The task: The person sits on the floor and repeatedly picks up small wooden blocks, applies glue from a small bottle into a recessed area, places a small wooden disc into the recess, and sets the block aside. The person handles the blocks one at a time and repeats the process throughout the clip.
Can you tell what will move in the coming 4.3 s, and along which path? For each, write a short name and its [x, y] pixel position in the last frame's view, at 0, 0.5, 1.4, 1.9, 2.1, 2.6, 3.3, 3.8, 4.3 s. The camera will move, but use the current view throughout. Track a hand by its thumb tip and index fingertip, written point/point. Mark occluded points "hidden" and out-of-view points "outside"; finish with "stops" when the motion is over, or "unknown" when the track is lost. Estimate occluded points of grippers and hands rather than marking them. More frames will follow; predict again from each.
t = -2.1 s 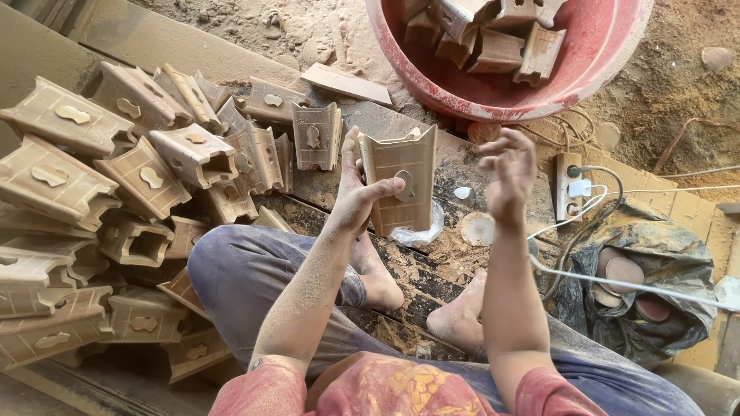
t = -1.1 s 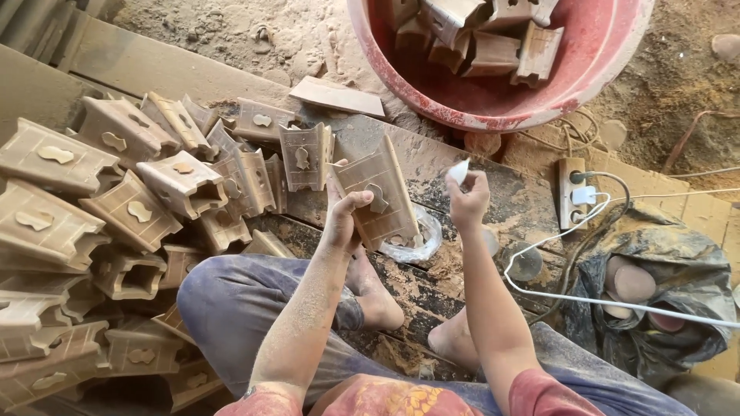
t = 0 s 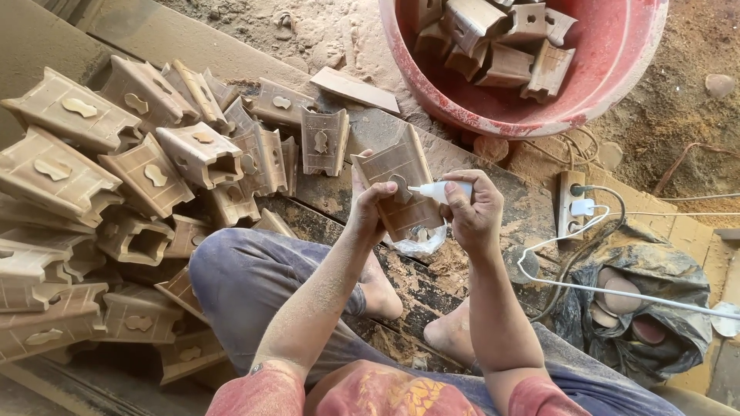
small white glue bottle: [442, 192] [440, 194] [442, 195] [443, 195] [442, 195] [443, 195] [468, 184] [492, 180] [510, 158]
left hand: [396, 184]/[371, 150] [398, 185]/[373, 154] [398, 185]/[376, 156] [400, 184]/[380, 155] [401, 184]/[383, 161] [402, 191]/[389, 172] [392, 187]/[393, 175] [382, 184]/[402, 174] [383, 188]/[396, 182]
right hand: [450, 181]/[445, 178] [446, 184]/[444, 181] [448, 185]/[446, 182] [451, 184]/[448, 181] [448, 183]/[446, 181] [449, 185]/[446, 181] [485, 175]/[482, 170] [510, 172]/[511, 166] [521, 162]/[524, 150]

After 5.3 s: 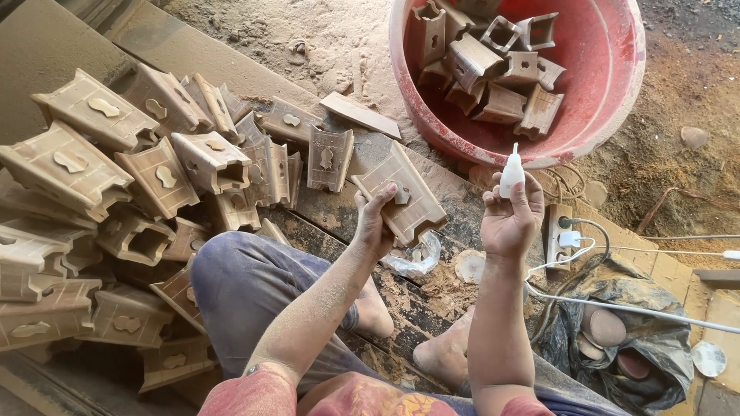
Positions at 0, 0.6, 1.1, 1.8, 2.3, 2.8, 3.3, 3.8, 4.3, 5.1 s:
hollow carved wooden block: [400, 194] [359, 181] [70, 311] [152, 380] [160, 373] [202, 355] stops
hollow carved wooden block: [474, 61] [474, 61] [474, 61] [474, 61] [474, 61] [474, 61] [474, 61] [479, 54] [503, 86] [409, 130]
small white glue bottle: [511, 176] [526, 167] [511, 175] [502, 173] [474, 214] [454, 227] stops
left hand: [392, 185]/[373, 187] [349, 184]/[327, 163] [23, 336]/[35, 291] [116, 401]/[133, 380] [122, 387]/[136, 375] [187, 302]/[119, 306] [446, 116]/[467, 78] [482, 74]/[480, 63] [483, 70]/[478, 65] [406, 168]/[391, 137]
right hand: [522, 182]/[524, 175] [518, 172]/[535, 160] [504, 172]/[523, 162] [501, 169]/[522, 164] [469, 217]/[475, 213] [453, 236]/[458, 218] [530, 166]/[538, 161] [539, 181]/[546, 178] [522, 134]/[567, 110] [399, 249]/[404, 241]

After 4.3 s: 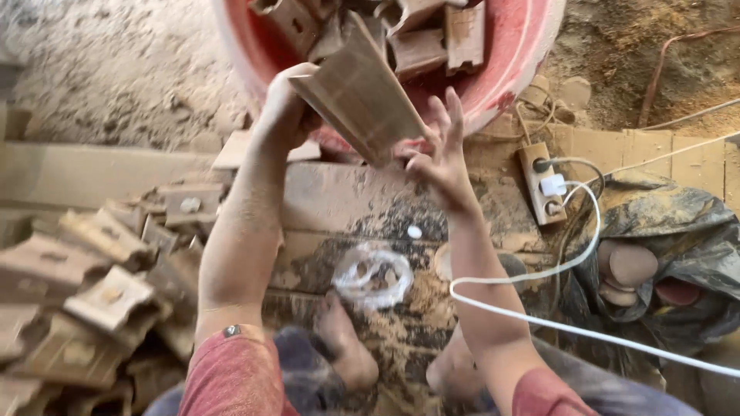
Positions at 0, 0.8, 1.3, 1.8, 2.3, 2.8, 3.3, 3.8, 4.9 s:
hollow carved wooden block: [361, 95] [273, 210] [278, 238] [312, 298] [336, 291] [336, 300] [335, 302] [343, 293] [327, 272]
small lobed wooden disc: hidden hidden hidden [322, 319] [340, 316] [332, 321] [336, 321] [340, 320] [325, 289]
left hand: [322, 90]/[307, 94] [284, 269]/[257, 230] [284, 283]/[260, 234] [314, 334]/[261, 258] [336, 322]/[281, 251] [325, 325]/[278, 253] [331, 328]/[280, 254] [335, 328]/[281, 253] [317, 295]/[273, 240]
right hand: [405, 157]/[453, 90] [371, 281]/[373, 267] [362, 299]/[354, 282] [316, 340]/[317, 345] [343, 337]/[354, 312] [343, 340]/[343, 330] [344, 347]/[345, 339] [359, 335]/[375, 307] [447, 234]/[437, 215]

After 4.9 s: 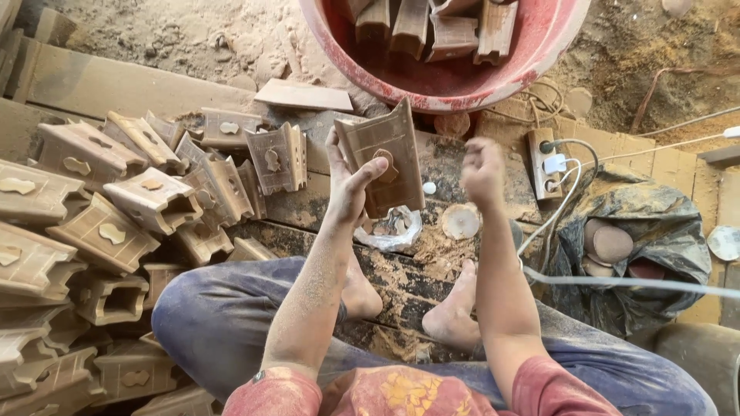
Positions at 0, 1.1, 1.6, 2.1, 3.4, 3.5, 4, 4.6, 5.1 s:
small white glue bottle: [429, 187] [449, 139] [433, 167] [433, 171] [446, 167] [446, 165] stops
left hand: [383, 159]/[344, 122] [373, 155]/[333, 128] [385, 162]/[343, 129] [391, 163]/[351, 130] [381, 164]/[383, 166] [382, 162]/[380, 165] [380, 163]/[383, 167] [381, 165]/[385, 167] [384, 163]/[389, 164]
right hand: [472, 168]/[467, 148] [452, 145]/[456, 131] [437, 154]/[433, 154] [429, 160]/[431, 161] [456, 155]/[457, 157] [455, 157]/[457, 158] [459, 155]/[462, 155] stops

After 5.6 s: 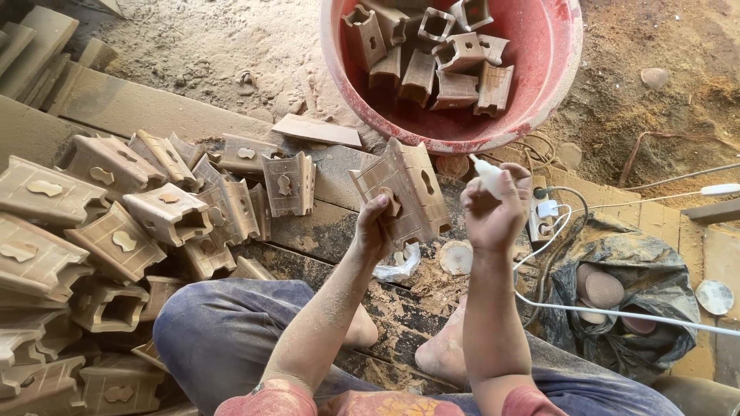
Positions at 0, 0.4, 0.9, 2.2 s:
hollow carved wooden block: [401, 194] [403, 197] [390, 193] [97, 398]
small white glue bottle: [490, 177] [498, 175] [486, 169] [426, 216]
small lobed wooden disc: [390, 202] [390, 205] [379, 202] [96, 402]
left hand: [388, 201]/[385, 201] [382, 203]/[384, 212] [384, 203]/[372, 184] outside/[54, 409]
right hand: [507, 173]/[506, 166] [515, 170]/[513, 167] [489, 171]/[495, 162] [444, 234]/[467, 213]

